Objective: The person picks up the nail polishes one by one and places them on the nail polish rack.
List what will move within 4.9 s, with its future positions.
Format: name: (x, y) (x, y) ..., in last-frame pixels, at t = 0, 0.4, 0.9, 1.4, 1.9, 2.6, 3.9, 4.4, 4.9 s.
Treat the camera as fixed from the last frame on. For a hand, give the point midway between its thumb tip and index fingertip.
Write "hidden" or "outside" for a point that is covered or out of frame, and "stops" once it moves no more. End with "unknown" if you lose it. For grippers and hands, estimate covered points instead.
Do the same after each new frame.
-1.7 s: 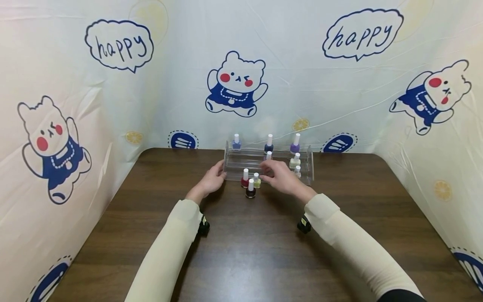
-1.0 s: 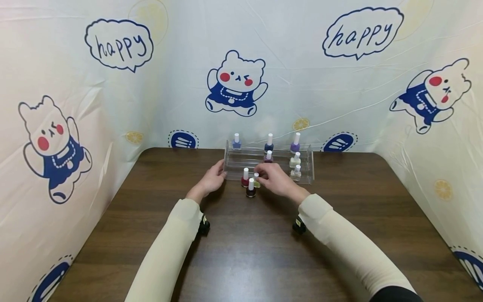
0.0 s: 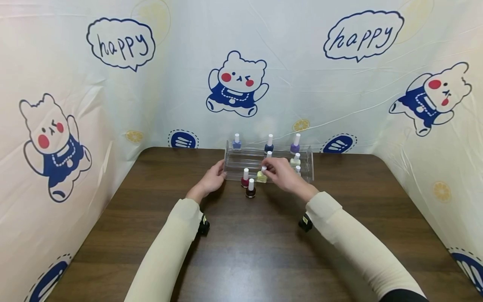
red nail polish bottle: (245, 179) (245, 179) (245, 179) (245, 179) (245, 179) (245, 179) (245, 180) (245, 172) (241, 159)
right hand: (254, 170) (258, 167) (260, 166) (260, 168) (261, 165) (258, 163) (236, 171) (236, 162) (233, 150)

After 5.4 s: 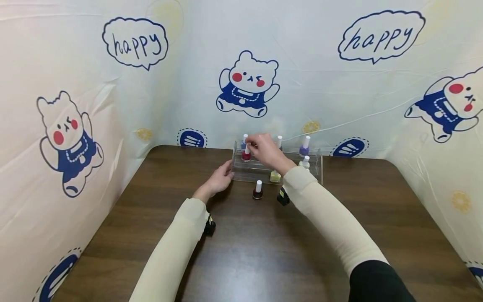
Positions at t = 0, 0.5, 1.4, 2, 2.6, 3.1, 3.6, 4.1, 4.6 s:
black nail polish bottle: (258, 191) (258, 191) (258, 191) (258, 191) (258, 191) (258, 191) (258, 191) (258, 190) (249, 175)
right hand: (238, 145) (234, 146) (239, 146) (246, 151) (250, 161) (251, 174) (250, 182) (248, 182) (240, 168)

